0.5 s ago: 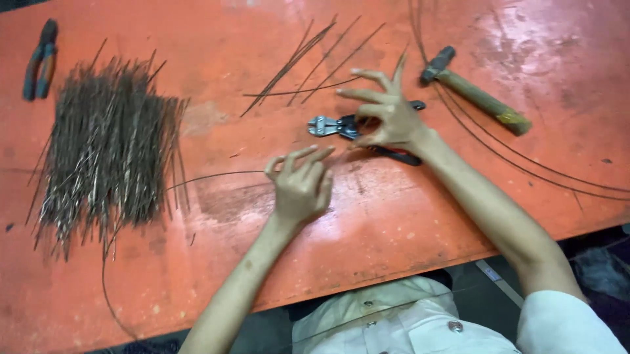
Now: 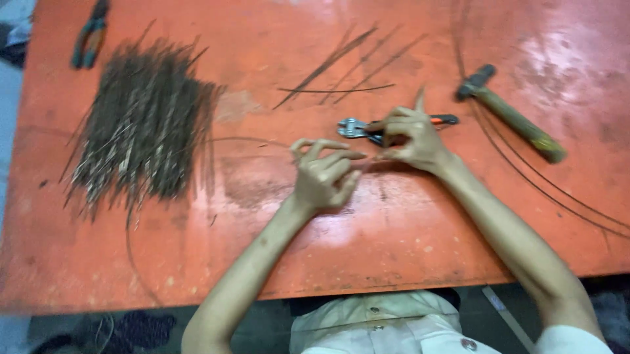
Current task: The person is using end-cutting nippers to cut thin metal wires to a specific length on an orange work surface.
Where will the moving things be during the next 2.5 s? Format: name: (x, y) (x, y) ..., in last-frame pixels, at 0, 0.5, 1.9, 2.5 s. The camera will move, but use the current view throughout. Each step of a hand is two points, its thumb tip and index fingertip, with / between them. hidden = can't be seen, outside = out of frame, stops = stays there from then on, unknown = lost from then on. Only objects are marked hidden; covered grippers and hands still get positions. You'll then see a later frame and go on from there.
left hand: (360, 172)/(349, 176) (371, 157)/(362, 159) (318, 132)/(310, 142) (321, 129)/(315, 134)
right hand: (369, 159)/(385, 148) (370, 128)/(384, 122) (374, 124)/(397, 127) (378, 126)/(400, 127)

